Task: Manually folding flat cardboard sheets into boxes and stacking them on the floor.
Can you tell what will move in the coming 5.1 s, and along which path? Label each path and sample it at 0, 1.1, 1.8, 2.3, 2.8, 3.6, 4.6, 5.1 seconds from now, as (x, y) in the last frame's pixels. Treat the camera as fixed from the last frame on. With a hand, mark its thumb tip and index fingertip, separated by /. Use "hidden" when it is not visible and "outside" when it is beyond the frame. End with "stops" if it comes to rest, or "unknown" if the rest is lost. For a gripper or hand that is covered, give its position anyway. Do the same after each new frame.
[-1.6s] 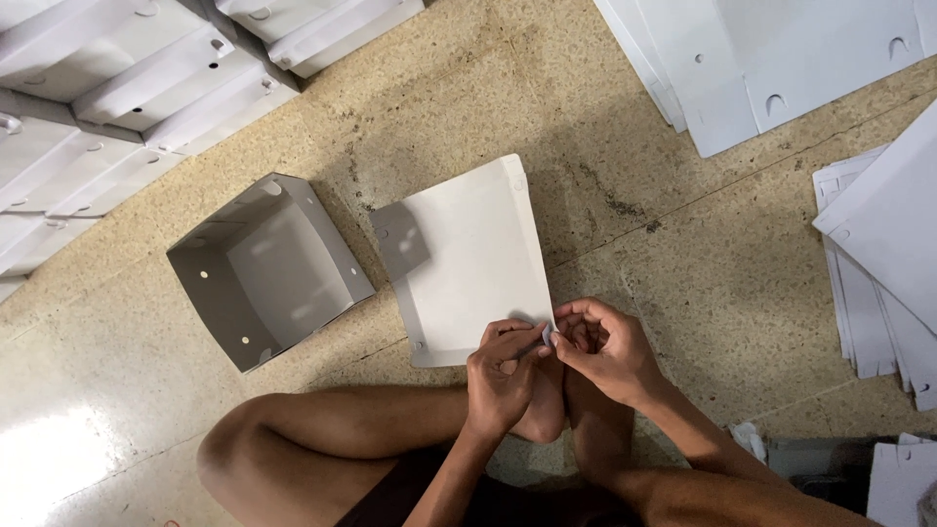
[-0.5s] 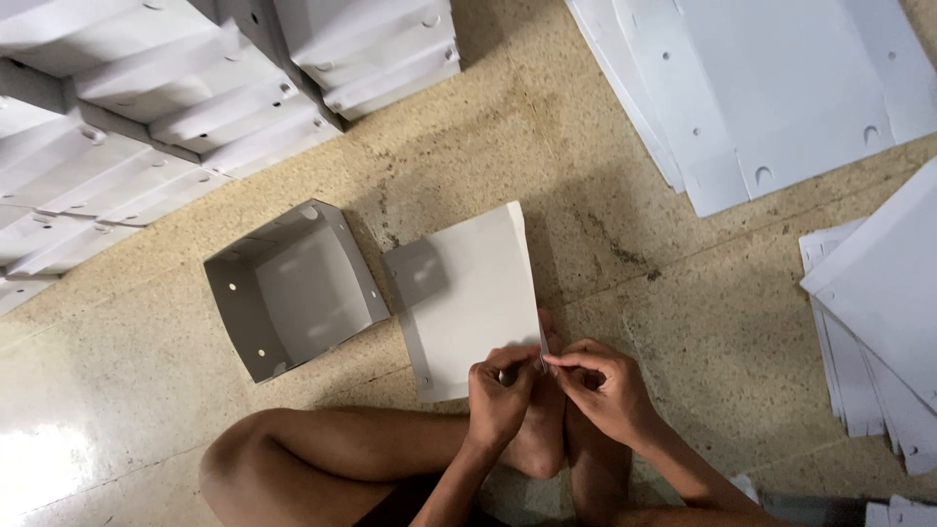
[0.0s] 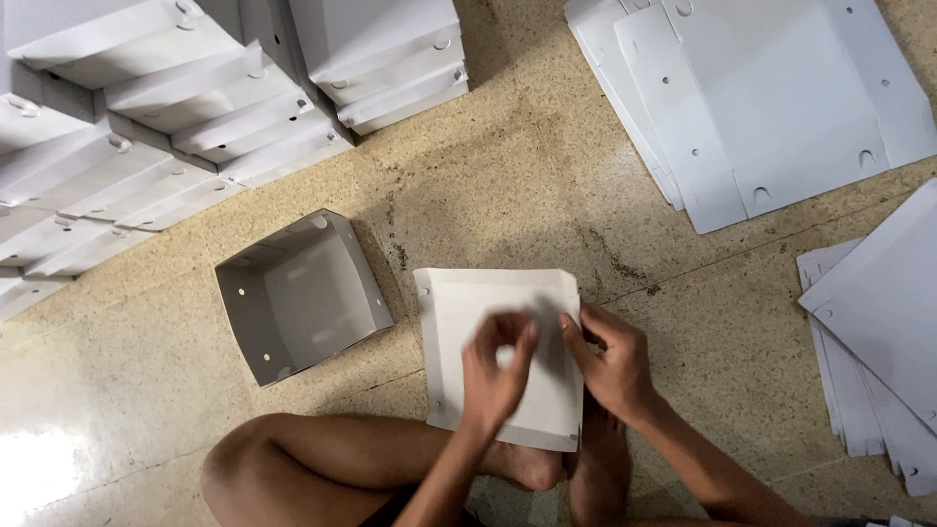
shallow white cardboard box lid: (498, 356) (487, 356) (481, 364) (479, 325) (517, 288) (514, 306) (529, 394) (525, 410)
left hand: (537, 325)/(530, 328) (563, 321)/(533, 285) (562, 326)/(539, 292) (570, 341)/(556, 306) (516, 371)/(505, 337) (429, 367)/(392, 319) (458, 349)/(473, 285) (464, 300)/(473, 281)
right hand: (566, 320)/(557, 302) (578, 327)/(573, 325) (571, 330)/(572, 325) (570, 349)/(586, 315) (608, 356)/(605, 341) (611, 368)/(611, 362) (624, 330)/(609, 293) (604, 344)/(590, 310)

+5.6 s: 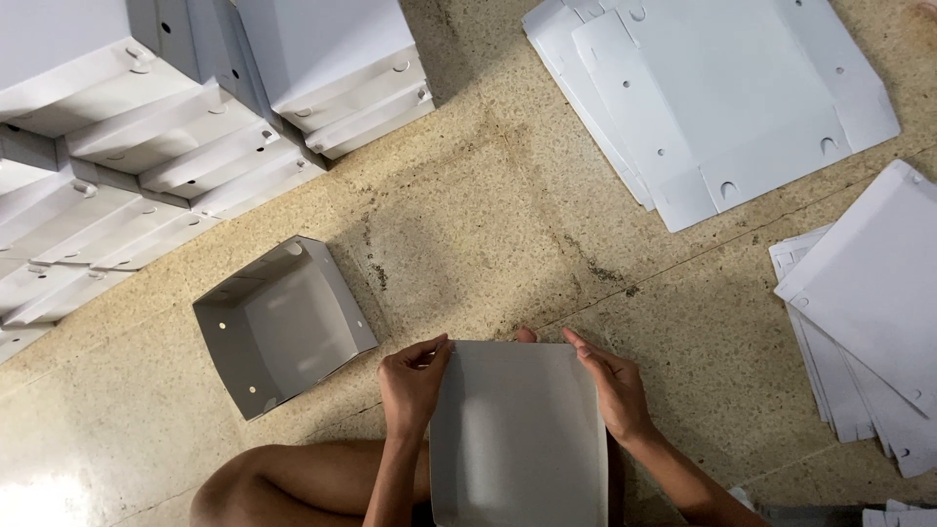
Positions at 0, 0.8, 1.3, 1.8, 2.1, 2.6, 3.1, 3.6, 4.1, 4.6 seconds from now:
shallow white cardboard box lid: (518, 439) (521, 433) (526, 426) (535, 421) (542, 420) (533, 438) (502, 385) (467, 406) (395, 398) (411, 360)
left hand: (449, 349)/(441, 340) (432, 362)/(460, 357) (438, 343)/(454, 320) (448, 339)/(467, 333) (450, 340)/(465, 339) (446, 354)/(463, 353) (360, 345)/(343, 316) (466, 510)/(428, 432) (484, 446)/(438, 402) (489, 438)/(464, 408)
right hand: (584, 355)/(568, 335) (606, 375)/(577, 364) (604, 333)/(570, 322) (615, 318)/(572, 318) (610, 325)/(574, 321) (602, 341)/(577, 350) (623, 296)/(595, 291) (497, 379)/(505, 356) (478, 407)/(484, 368) (489, 407)/(494, 398)

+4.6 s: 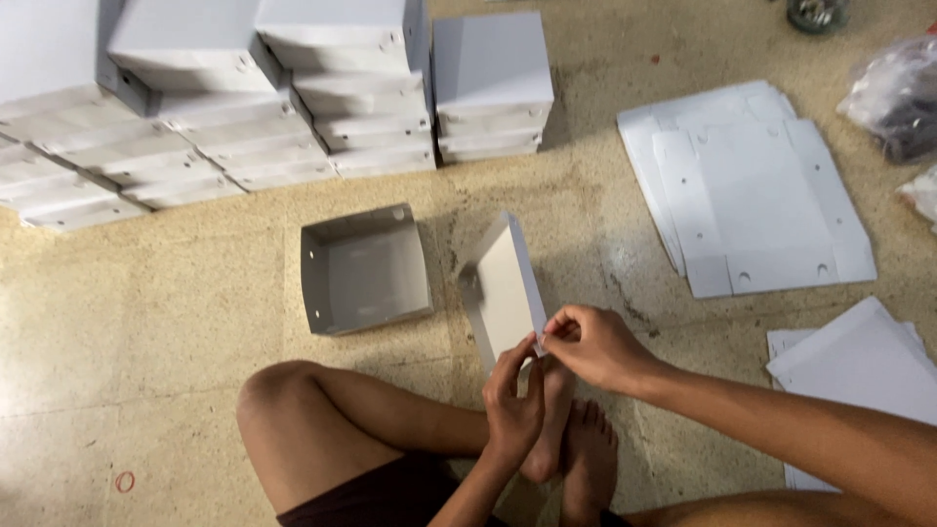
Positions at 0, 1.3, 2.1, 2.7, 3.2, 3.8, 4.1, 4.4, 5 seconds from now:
shallow white cardboard box lid: (501, 293) (487, 296) (479, 291) (532, 325) (517, 353) (483, 330) (482, 338) (484, 325) (478, 331)
left hand: (541, 368)/(535, 333) (534, 356)/(543, 347) (529, 353)/(531, 335) (584, 406)/(587, 388) (501, 312)/(507, 304) (516, 336)/(513, 325) (515, 339)/(513, 324) (510, 338)/(512, 324) (503, 337)/(503, 330)
right hand: (547, 345)/(550, 343) (546, 357)/(553, 352) (542, 363)/(560, 375) (540, 316)/(544, 266) (533, 338)/(513, 295) (519, 337)/(520, 325) (518, 338)/(518, 321) (521, 347)/(522, 332) (516, 355)/(510, 335)

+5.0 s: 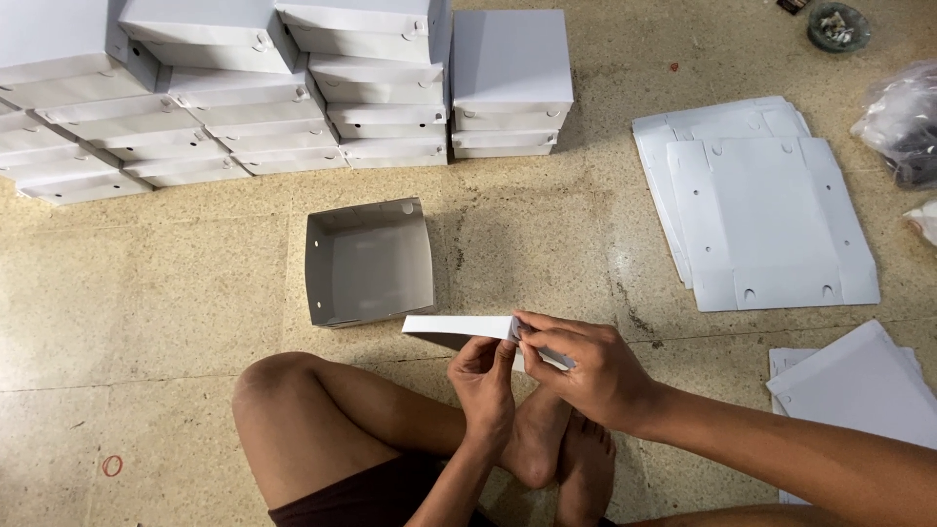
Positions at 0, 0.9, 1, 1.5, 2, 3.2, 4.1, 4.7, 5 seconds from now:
shallow white cardboard box lid: (490, 337) (496, 346) (490, 334) (559, 291) (549, 312) (501, 269) (526, 304) (521, 291) (509, 272)
left hand: (514, 344)/(514, 337) (515, 356)/(520, 335) (521, 354)/(526, 347) (531, 358)/(534, 353) (481, 350)/(457, 348) (428, 346)/(424, 336) (465, 365)/(470, 346) (458, 352)/(447, 324) (446, 341)/(440, 315)
right hand: (529, 364)/(525, 343) (548, 361)/(509, 342) (542, 356)/(528, 336) (544, 373)/(536, 334) (546, 369)/(547, 336) (558, 335)/(567, 322) (576, 307)/(584, 301) (576, 302)/(584, 296) (577, 302)/(586, 245)

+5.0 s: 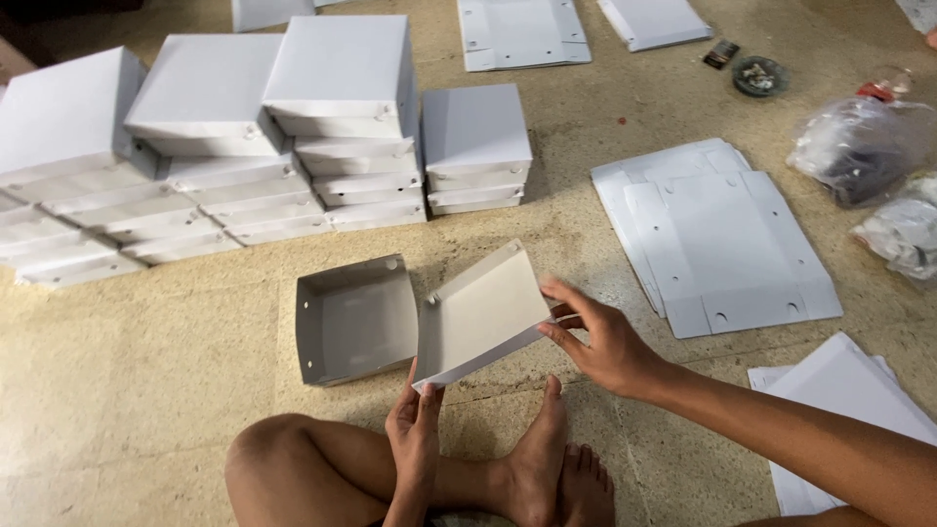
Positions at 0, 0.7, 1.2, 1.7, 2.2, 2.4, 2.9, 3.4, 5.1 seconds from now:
shallow white cardboard box lid: (482, 315) (479, 321) (440, 376) (491, 429) (494, 444) (497, 447) (526, 437) (614, 307) (647, 299)
left hand: (430, 388)/(423, 363) (372, 378)/(374, 353) (327, 377)/(349, 345) (368, 380)/(391, 352) (371, 382)/(397, 366) (371, 383)/(397, 377) (367, 394)/(355, 363) (535, 407)/(575, 478) unknown
right hand: (546, 336)/(546, 282) (560, 319)/(550, 293) (529, 370)/(512, 333) (534, 320)/(505, 293) (546, 322)/(531, 323) (529, 337)/(514, 329) (570, 329)/(565, 327) (691, 276)/(692, 270) (720, 375)/(720, 371)

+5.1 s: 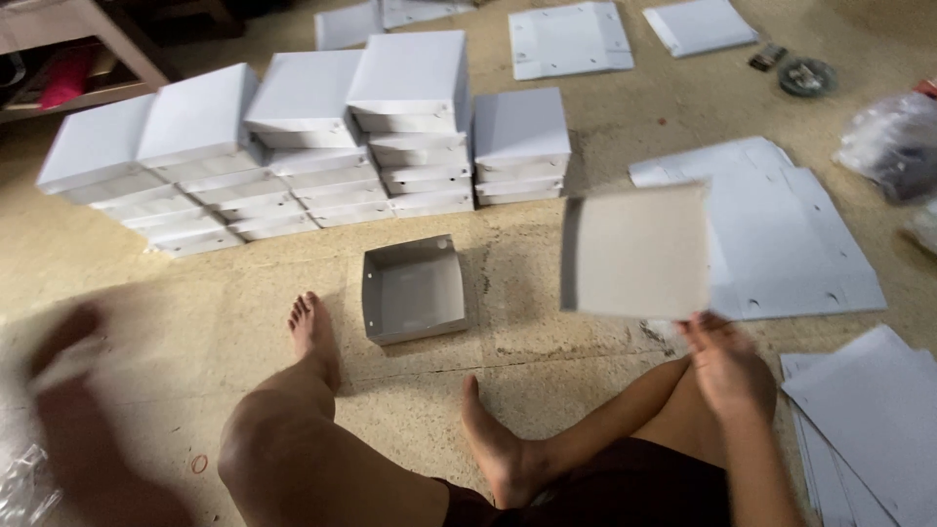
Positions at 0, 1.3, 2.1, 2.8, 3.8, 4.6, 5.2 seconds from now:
shallow white cardboard box lid: (635, 252) (571, 246) (507, 266) (494, 271) (531, 290) (523, 279) (514, 308)
deep cardboard box base with holes: (414, 290) (470, 285) (498, 277) (527, 270) (555, 295) (553, 285) (547, 321)
right hand: (698, 315)/(699, 314) (617, 264)/(616, 272) (538, 323)/(538, 289) (534, 318)/(538, 282) (556, 283)/(562, 272) (546, 303)/(562, 262) (576, 298)/(601, 255)

